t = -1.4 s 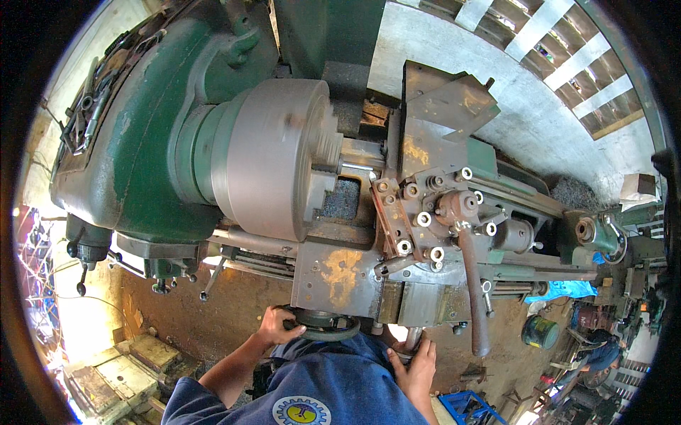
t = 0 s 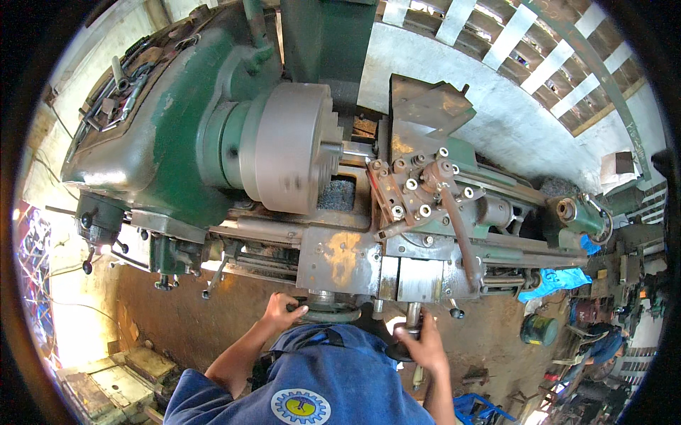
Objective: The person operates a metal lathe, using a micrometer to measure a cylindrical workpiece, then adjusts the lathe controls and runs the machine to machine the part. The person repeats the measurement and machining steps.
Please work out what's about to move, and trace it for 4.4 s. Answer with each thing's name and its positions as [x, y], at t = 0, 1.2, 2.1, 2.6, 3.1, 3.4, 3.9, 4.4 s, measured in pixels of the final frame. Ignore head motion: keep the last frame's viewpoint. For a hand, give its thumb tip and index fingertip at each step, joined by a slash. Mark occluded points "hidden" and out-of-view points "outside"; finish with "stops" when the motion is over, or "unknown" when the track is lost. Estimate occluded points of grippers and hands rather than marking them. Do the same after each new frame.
large carriage handwheel: [323, 312] [321, 306] [311, 306] [315, 302] [321, 307] [327, 310] [328, 312] [322, 308]
left hand: [307, 311]/[295, 310] [297, 295]/[281, 299] [366, 321]/[362, 312] [274, 286]/[299, 301] [309, 302]/[306, 306] [357, 316]/[348, 318] [352, 319]/[346, 317] [312, 343]/[312, 345]
right hand: [396, 331]/[421, 309] [403, 315]/[411, 305] [422, 300]/[421, 305] [420, 301]/[421, 305] [435, 325]/[451, 310] [443, 311]/[466, 300] [452, 311]/[455, 314] [449, 301]/[453, 304]

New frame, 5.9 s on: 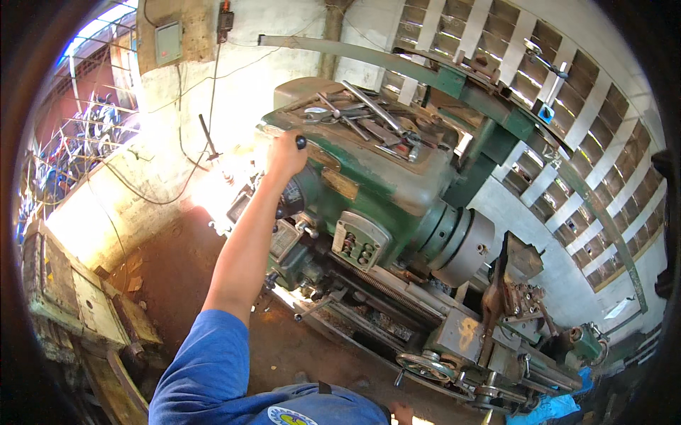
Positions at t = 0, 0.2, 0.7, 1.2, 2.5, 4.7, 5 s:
micrometer: hidden hidden hidden [405, 118] [479, 284] stops
left hand: [305, 144]/[299, 133] [307, 141]/[295, 136] [418, 152]/[409, 134] [409, 128]/[399, 117] [492, 237]/[483, 224] stops
right hand: [387, 402]/[389, 404] [384, 367]/[387, 363] [372, 364]/[370, 354] [407, 364]/[408, 356] [483, 278]/[481, 278] [484, 276]/[482, 274] [484, 274]/[483, 272]

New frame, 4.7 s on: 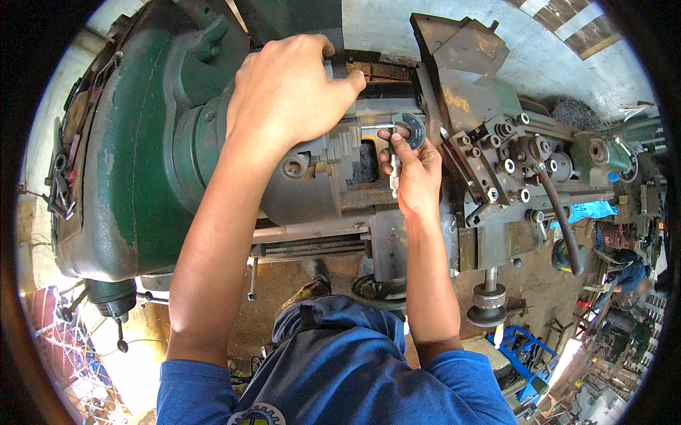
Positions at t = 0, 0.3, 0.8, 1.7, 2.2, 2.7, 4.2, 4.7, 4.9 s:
left hand: [353, 79]/[320, 52] [352, 74]/[319, 48] [350, 74]/[319, 50] [350, 76]/[320, 51] [350, 71]/[318, 53] [349, 74]/[319, 51] [351, 75]/[319, 49] [375, 91]/[382, 74] [391, 112]/[402, 101]

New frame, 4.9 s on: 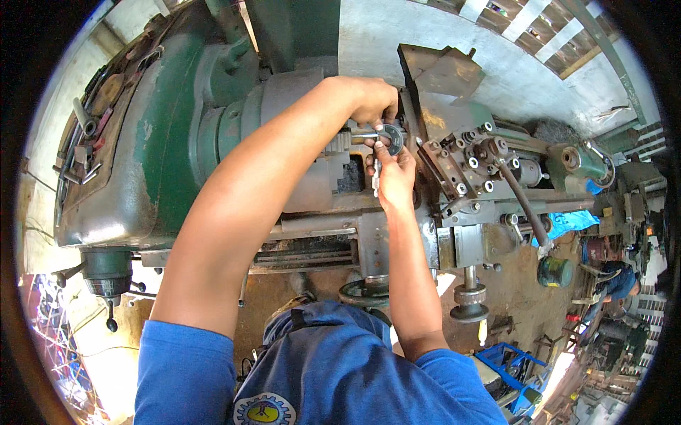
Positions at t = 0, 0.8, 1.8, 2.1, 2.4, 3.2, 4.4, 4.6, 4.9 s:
right hand: [376, 143]/[374, 140] [374, 159]/[375, 157] [378, 161]/[374, 159] [378, 160]/[373, 160] stops

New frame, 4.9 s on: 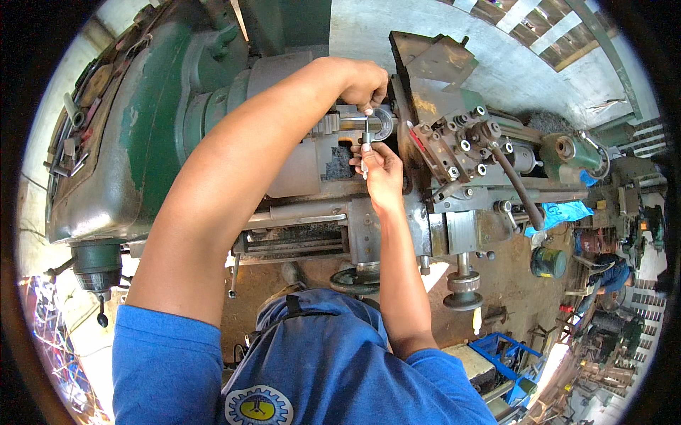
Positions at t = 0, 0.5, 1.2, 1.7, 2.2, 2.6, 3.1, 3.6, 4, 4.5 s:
micrometer: [369, 136] [387, 136] [402, 226] [384, 276] [366, 316] [354, 329] [325, 337] [322, 348] [318, 351] [324, 340]
left hand: [365, 115]/[368, 106] [394, 110]/[387, 107] [382, 178]/[384, 163] [305, 293]/[339, 208] [272, 341]/[283, 252] [253, 359]/[250, 280] [220, 368]/[217, 295] [219, 380]/[211, 308] [213, 387]/[201, 319] [219, 367]/[207, 299]
right hand: [363, 144]/[358, 147] [395, 132]/[379, 133] [440, 236]/[388, 215] [383, 314]/[412, 247] [394, 386]/[434, 339] [373, 393]/[415, 339] outside/[396, 336] outside/[383, 353] [418, 422]/[378, 358] [403, 410]/[383, 352]

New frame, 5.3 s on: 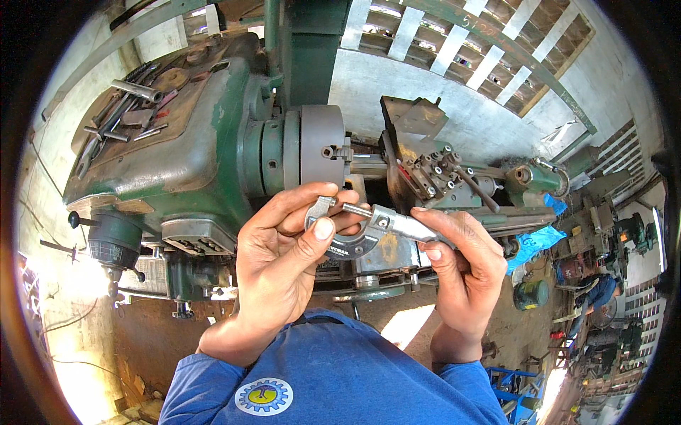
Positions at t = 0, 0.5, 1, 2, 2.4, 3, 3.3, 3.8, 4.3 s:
micrometer: [379, 220] [381, 221] [378, 218] [358, 219] [157, 109] [156, 122] stops
speed selector lever with black ball knob: [73, 219] [73, 219] [73, 219] [73, 219] [73, 219] [73, 219] [73, 219] [100, 214] [111, 231]
left hand: [324, 223]/[328, 181] [326, 224]/[331, 181] [324, 223]/[328, 182] [309, 226]/[309, 189] [135, 122]/[132, 114] [143, 134]/[132, 133] [190, 211]/[181, 214] [106, 202]/[116, 205] [175, 261]/[164, 256]
right hand: [421, 243]/[420, 213] [421, 245]/[422, 214] [419, 239]/[417, 212] [396, 241]/[396, 204] [379, 259]/[388, 204] [362, 308]/[362, 284] [371, 315]/[368, 299] [375, 320]/[365, 302] [376, 334]/[368, 314]

